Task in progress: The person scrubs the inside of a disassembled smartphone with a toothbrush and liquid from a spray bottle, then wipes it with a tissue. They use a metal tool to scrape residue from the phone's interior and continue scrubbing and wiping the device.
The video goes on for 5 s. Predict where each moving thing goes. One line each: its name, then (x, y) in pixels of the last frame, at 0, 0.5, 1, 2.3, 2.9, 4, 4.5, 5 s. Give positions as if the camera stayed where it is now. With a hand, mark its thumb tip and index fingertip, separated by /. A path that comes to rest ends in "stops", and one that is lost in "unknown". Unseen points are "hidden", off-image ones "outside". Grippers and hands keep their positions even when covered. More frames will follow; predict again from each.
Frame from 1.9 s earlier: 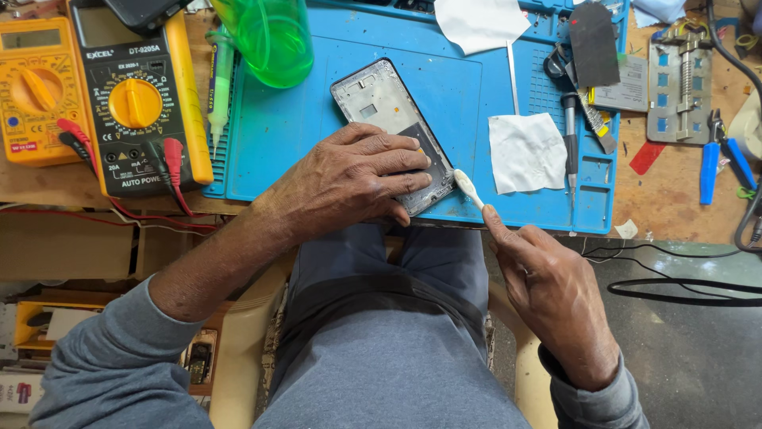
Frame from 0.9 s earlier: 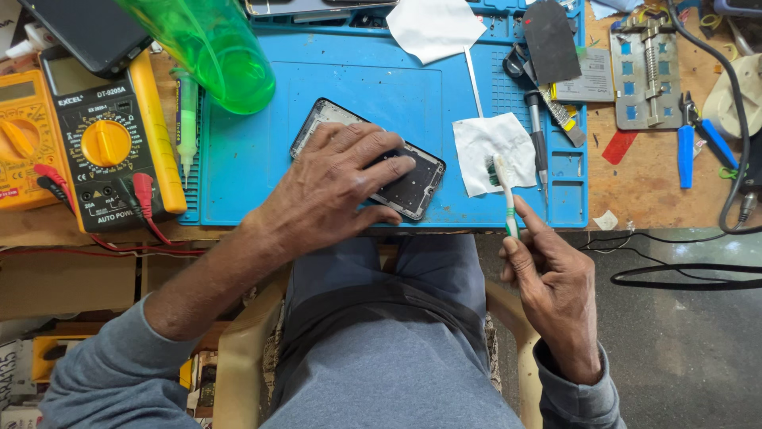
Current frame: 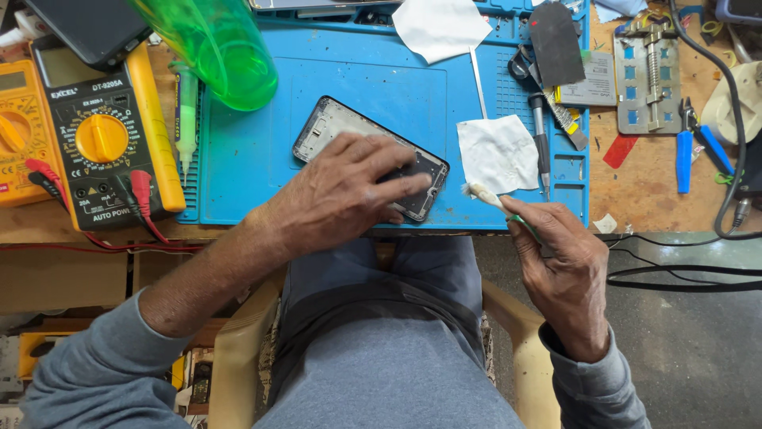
disassembled smartphone frame: (371, 157) (397, 157) (369, 164) (395, 130) (342, 151) (335, 150) stops
white and green toothbrush: (518, 219) (531, 223) (493, 193) (481, 148) (467, 176) stops
left hand: (393, 219)/(427, 177) (428, 211)/(442, 121) (316, 82)/(417, 89) (416, 178)/(391, 77) (392, 191)/(387, 121) (387, 189)/(381, 117) (384, 195)/(387, 119) (380, 198)/(391, 128)
right hand: (508, 222)/(507, 198) (496, 219)/(505, 185) (467, 213)/(481, 155) (475, 155)/(481, 133) (507, 98)/(501, 92) (494, 74)/(497, 43) (495, 68)/(496, 24) (496, 110)/(489, 93)

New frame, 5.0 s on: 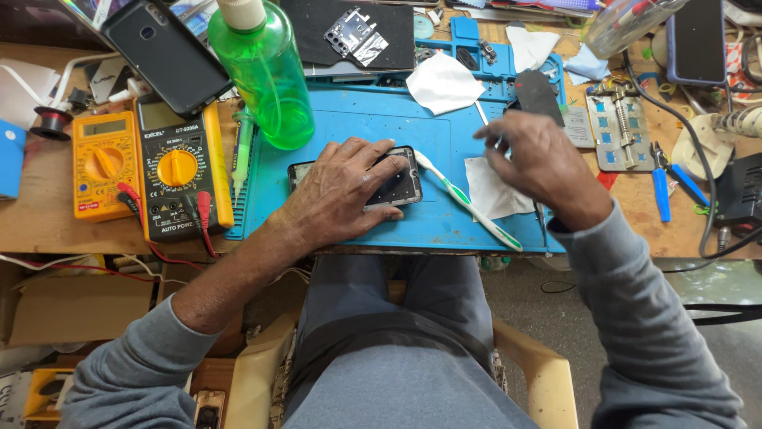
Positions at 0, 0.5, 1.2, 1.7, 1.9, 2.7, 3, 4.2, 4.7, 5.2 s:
disassembled smartphone frame: (356, 181) (354, 180) (351, 184) (354, 194) (356, 195) (355, 192) (362, 192) (354, 170) (377, 171) (315, 163)
left hand: (396, 222)/(404, 164) (399, 215)/(409, 172) (347, 133)/(380, 111) (328, 134)/(378, 125) (327, 136)/(384, 132) (337, 138)/(370, 117) (346, 142)/(379, 117) (371, 197)/(370, 149) (390, 202)/(395, 131) (282, 109)/(350, 100)
right hand: (488, 150)/(481, 138) (484, 165)/(480, 146) (456, 169)/(451, 150) (396, 140)/(396, 108) (395, 142)/(396, 112) (402, 158)/(402, 141) (414, 146)/(421, 103) (396, 208)/(375, 171) (404, 216)/(395, 175) (433, 121)/(441, 110)

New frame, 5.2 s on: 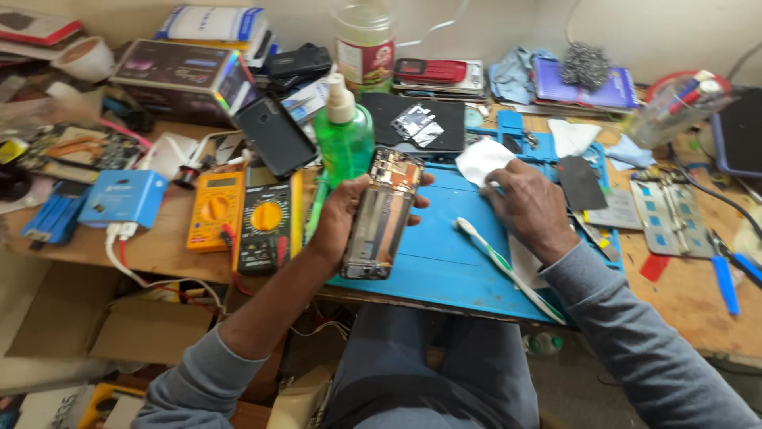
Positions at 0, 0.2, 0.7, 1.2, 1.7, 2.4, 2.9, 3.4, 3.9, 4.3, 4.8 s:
disassembled smartphone frame: (382, 214) (383, 222) (390, 228) (401, 229) (407, 235) (385, 236) (383, 235) (386, 235) (396, 225) (383, 231) (409, 243)
white and green toothbrush: (507, 269) (507, 269) (507, 269) (507, 269) (507, 269) (495, 243) (454, 237) (480, 231) (480, 213) (492, 217) (492, 217)
white tissue: (483, 162) (484, 168) (437, 177) (445, 199) (449, 223) (432, 251) stops
left hand: (365, 172)/(415, 170) (368, 181)/(416, 177) (392, 193)/(421, 179) (421, 230)/(426, 186) (419, 258)/(437, 208) (415, 273)/(435, 224) (418, 261)/(423, 217) (418, 259)/(422, 212) (423, 250)/(429, 201) (364, 181)/(410, 183) (390, 196)/(433, 206)
right hand: (483, 193)/(491, 184) (494, 176)/(500, 175) (444, 181)/(444, 166) (439, 225)/(446, 197) (461, 241)/(436, 225) (499, 252)/(498, 228) (444, 247)/(447, 230) (463, 236)/(463, 218) (466, 229)/(468, 203) (520, 202)/(514, 186) (543, 205)/(539, 183)

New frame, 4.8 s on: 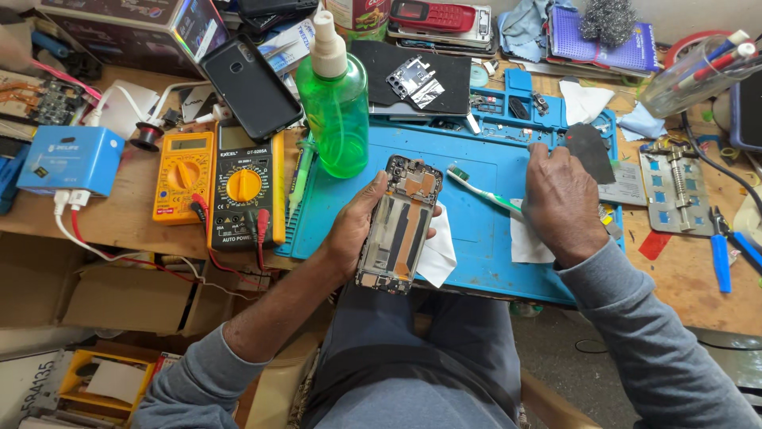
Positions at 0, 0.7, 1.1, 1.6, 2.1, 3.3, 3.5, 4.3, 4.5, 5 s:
disassembled smartphone frame: (399, 225) (402, 227) (404, 227) (406, 227) (403, 229) (411, 239) stops
thin metal tool: (529, 168) (529, 168) (533, 167) (537, 166) (541, 165) (485, 157) (483, 158) (474, 162) (472, 162) (459, 173)
left hand: (377, 172)/(425, 183) (386, 177)/(425, 185) (388, 176)/(425, 186) (392, 177)/(428, 184) (390, 175)/(425, 183) (411, 194)/(425, 192) stops
right hand: (543, 180)/(540, 155) (539, 169)/(535, 145) (540, 168)/(540, 136) (543, 158)/(547, 132) (541, 131)/(534, 104) (501, 145)/(499, 140) (500, 144)/(496, 139) (496, 144)/(490, 141) (493, 144)/(488, 140) (458, 174)/(455, 161)

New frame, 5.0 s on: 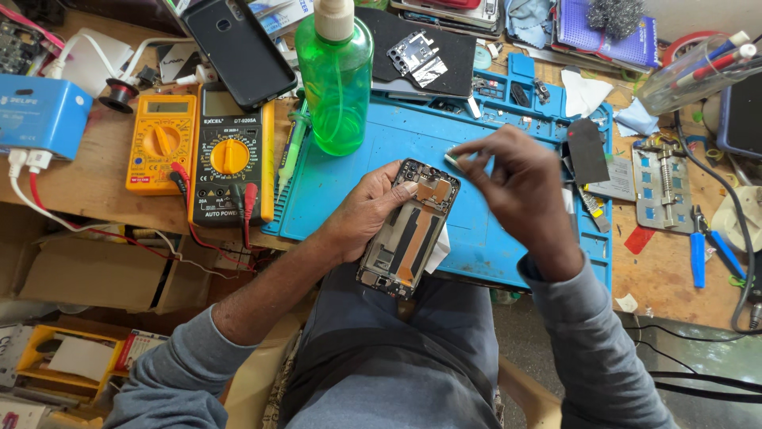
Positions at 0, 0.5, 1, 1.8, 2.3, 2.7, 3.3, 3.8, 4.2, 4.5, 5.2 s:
disassembled smartphone frame: (408, 229) (400, 229) (394, 232) (395, 234) (393, 234) (392, 235) (392, 235) (396, 231) (397, 192) (438, 187) (390, 208)
thin metal tool: (476, 161) (440, 187) (432, 192) (436, 188) (431, 180) (429, 181) (441, 164) hidden hidden hidden hidden
small dark phone component: hidden hidden hidden hidden hidden hidden hidden (548, 97) (542, 114) (538, 126) (527, 157)
left hand: (414, 181)/(429, 182) (415, 186)/(431, 184) (411, 186)/(425, 190) (405, 185)/(423, 187) (405, 184)/(422, 187) (404, 184)/(422, 185) (402, 187)/(420, 185) (408, 180)/(424, 182) (406, 168)/(409, 152) (432, 200)/(461, 164) (438, 234)/(442, 212)
right hand: (465, 160)/(462, 147) (430, 194)/(438, 178) (430, 198)/(434, 183) (428, 190)/(433, 179) (429, 185)/(429, 181) (429, 183)/(430, 185) (448, 161)/(442, 165) (550, 106)/(556, 91) (560, 109)/(564, 97) (554, 115)/(557, 102) (525, 168)/(533, 147)

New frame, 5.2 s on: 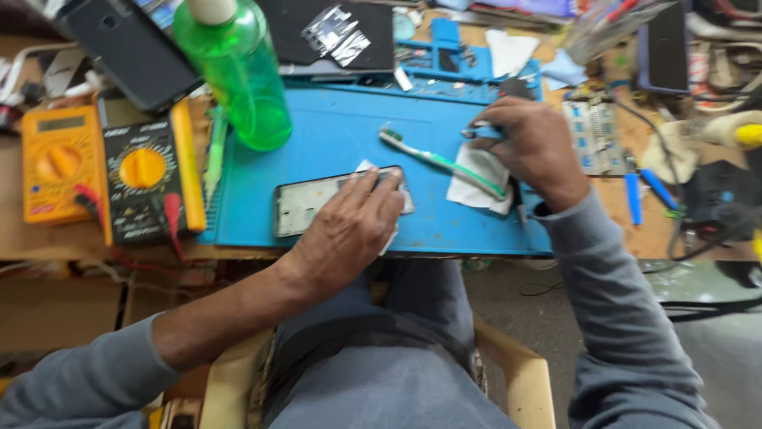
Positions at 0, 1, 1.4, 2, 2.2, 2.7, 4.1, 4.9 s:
disassembled smartphone frame: (339, 203) (328, 207) stops
white and green toothbrush: (443, 163) (436, 137) (407, 217) (378, 200) (389, 218) (394, 231) (373, 194) (370, 195)
small dark phone component: (469, 132) (459, 139) stops
left hand: (391, 222)/(391, 200) (361, 235)/(355, 174) (360, 232)/(347, 197) (364, 232)/(343, 201) stops
right hand: (468, 143)/(472, 122) (444, 142)/(426, 112) (427, 244)/(411, 202) (401, 220)/(385, 186) (414, 242)/(399, 208) (416, 250)/(403, 215) (395, 208)/(379, 178) (394, 210)/(374, 178)

